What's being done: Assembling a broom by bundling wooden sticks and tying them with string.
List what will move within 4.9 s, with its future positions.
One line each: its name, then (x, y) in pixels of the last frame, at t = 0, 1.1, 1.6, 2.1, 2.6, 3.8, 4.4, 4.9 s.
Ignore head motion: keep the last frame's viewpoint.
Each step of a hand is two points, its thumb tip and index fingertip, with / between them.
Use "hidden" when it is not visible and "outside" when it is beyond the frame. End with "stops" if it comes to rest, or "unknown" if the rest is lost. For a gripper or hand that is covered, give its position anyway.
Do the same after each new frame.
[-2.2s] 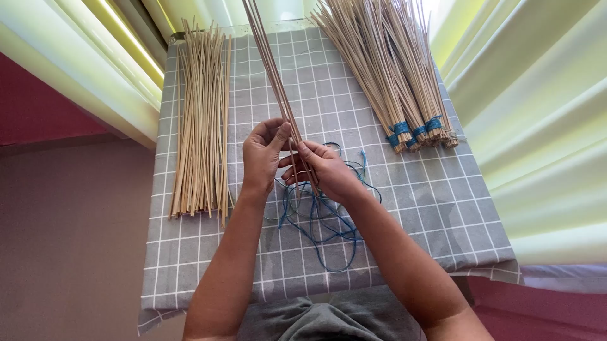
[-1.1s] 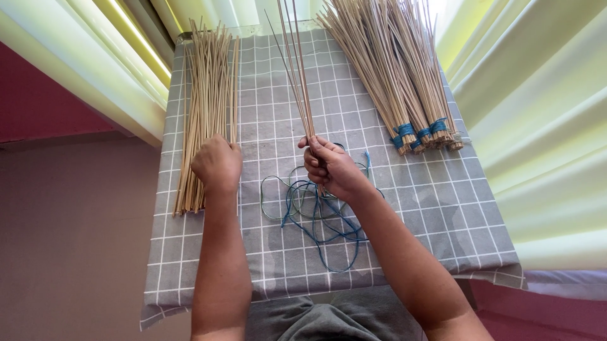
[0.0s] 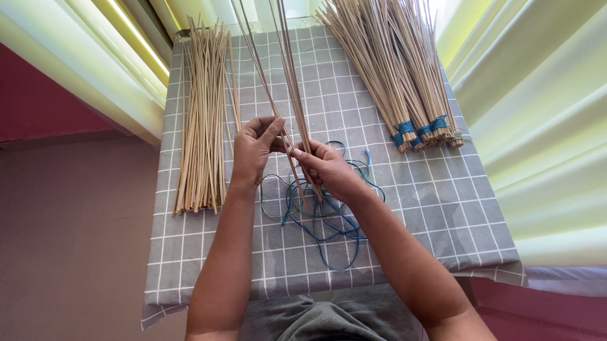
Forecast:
untied bundle of wooden sticks: (297, 99) (309, 99) (317, 100) (321, 101) (312, 102) (338, 100) (310, 102) (319, 103)
thin wooden sticks: (236, 112) (238, 121) (265, 104) (263, 104) (286, 106) hidden hidden hidden
left hand: (279, 120)/(278, 123) (244, 147)/(236, 153) (266, 123)/(268, 126) (266, 115)/(270, 117) (287, 124)/(287, 124) (289, 138)/(284, 144) (297, 123)/(302, 132) (179, 131)/(178, 134)
right hand: (296, 150)/(294, 152) (311, 136)/(306, 145) (316, 133)/(306, 139) (314, 133)/(311, 139) (315, 131)/(308, 142) (334, 123)/(323, 127) (312, 134)/(307, 141) (317, 133)/(311, 139)

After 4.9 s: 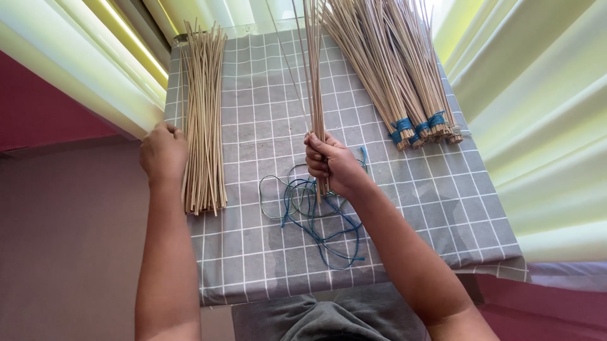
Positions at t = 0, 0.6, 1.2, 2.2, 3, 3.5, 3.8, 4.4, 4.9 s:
thin wooden stick: hidden (184, 126) (226, 106) hidden hidden hidden hidden hidden hidden
thin wooden stick: hidden hidden hidden hidden hidden (264, 100) (290, 111) hidden hidden
left hand: (178, 133)/(177, 136) (180, 141)/(181, 147) (227, 106)/(224, 112) (217, 146)/(200, 146) (211, 132)/(210, 139) (266, 110)/(273, 120) (291, 112)/(295, 116) (244, 124)/(238, 129) (212, 137)/(205, 144)

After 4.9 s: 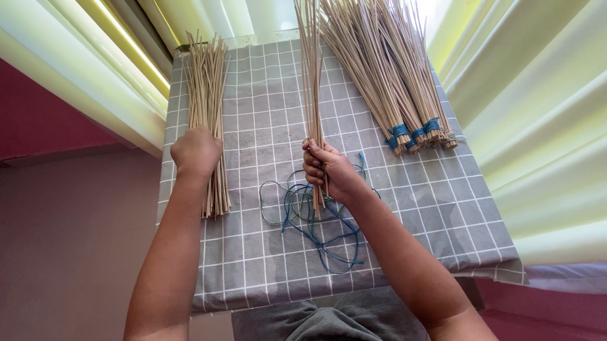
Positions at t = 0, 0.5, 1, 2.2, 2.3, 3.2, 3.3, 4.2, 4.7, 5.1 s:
thin wooden stick: hidden (225, 111) (276, 102) hidden hidden hidden hidden hidden hidden hidden
thin wooden stick: hidden hidden hidden hidden hidden hidden hidden (220, 125) (231, 107) (276, 105)
left hand: (213, 141)/(206, 148) (227, 120)/(227, 125) (282, 120)/(282, 121) (225, 127)/(223, 130) (236, 117)/(236, 120) (226, 131)/(222, 133) (224, 141)/(214, 141) (217, 142)/(215, 144) (241, 120)/(238, 122) (290, 127)/(285, 127)
right hand: (314, 139)/(306, 144) (312, 139)/(305, 142) (299, 145)/(295, 147) (306, 140)/(303, 152) (306, 140)/(302, 152) (311, 136)/(297, 143) (310, 137)/(297, 144) (311, 136)/(298, 143) (311, 138)/(301, 146) (304, 145)/(299, 148)

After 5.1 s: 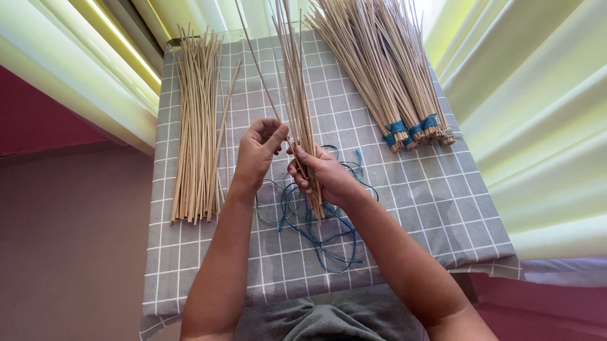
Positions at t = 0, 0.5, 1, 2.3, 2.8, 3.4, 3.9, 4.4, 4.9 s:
untied bundle of wooden sticks: (299, 106) (298, 107) (308, 108) (313, 110) (299, 110) (303, 109) (303, 109) (314, 110) (307, 114)
thin wooden stick: (221, 131) (222, 132) (236, 111) (286, 112) (273, 115) hidden hidden hidden hidden
thin wooden sticks: hidden hidden hidden hidden hidden hidden (217, 118) (267, 110) (287, 119)
left hand: (287, 127)/(282, 126) (220, 146)/(213, 147) (237, 123)/(235, 125) (275, 124)/(279, 131) (279, 122)/(278, 126) (226, 149)/(212, 149) (215, 144)/(214, 146) (274, 126)/(270, 126) (297, 136)/(291, 133)
right hand: (301, 145)/(296, 149) (304, 141)/(292, 146) (306, 140)/(297, 144) (312, 136)/(301, 136) (300, 147)/(292, 152) (305, 140)/(291, 143) (306, 140)/(292, 142) (307, 138)/(300, 144) (302, 144)/(298, 145)

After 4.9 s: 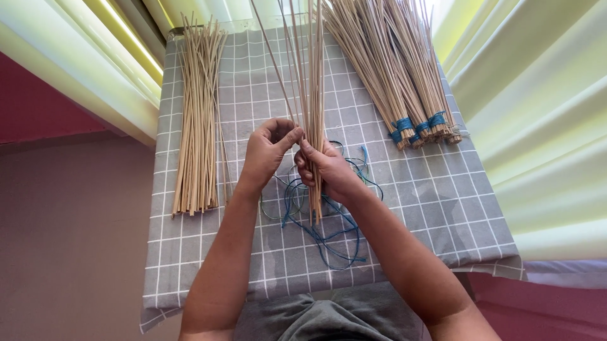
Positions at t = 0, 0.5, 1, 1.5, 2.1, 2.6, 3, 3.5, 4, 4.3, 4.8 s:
thin wooden sticks: (221, 133) (220, 128) (234, 114) (284, 109) hidden hidden hidden hidden hidden hidden hidden
thin wooden sticks: hidden hidden hidden hidden hidden hidden (215, 121) (220, 119) (288, 102) (286, 106) hidden
left hand: (302, 131)/(296, 128) (227, 144)/(216, 148) (235, 139)/(234, 142) (287, 122)/(287, 122) (289, 120)/(287, 126) (214, 135)/(201, 137) (214, 139)/(205, 142) (219, 138)/(218, 135) (290, 111)/(291, 106) (287, 115)/(288, 111) (294, 113)/(291, 107)

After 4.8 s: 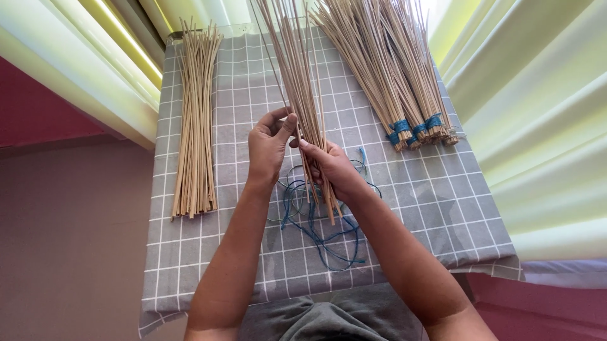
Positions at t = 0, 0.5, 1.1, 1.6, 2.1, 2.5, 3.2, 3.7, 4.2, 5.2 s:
thin wooden stick: hidden hidden hidden (203, 127) (268, 111) hidden hidden hidden hidden hidden
thin wooden stick: hidden hidden hidden hidden hidden hidden hidden (220, 124) (234, 115) (240, 111)
left hand: (294, 115)/(291, 109) (213, 127)/(208, 130) (200, 140)/(194, 142) (204, 140)/(202, 142) (267, 123)/(268, 126) (286, 129)/(287, 135) (205, 141)/(202, 145) (213, 141)/(216, 138) (234, 133)/(234, 130) (243, 127)/(246, 125)
right hand: (303, 139)/(308, 151) (308, 138)/(303, 142) (308, 140)/(303, 144) (310, 140)/(303, 144) (309, 140)/(302, 145) (311, 138)/(303, 142) (313, 137)/(302, 141) stops

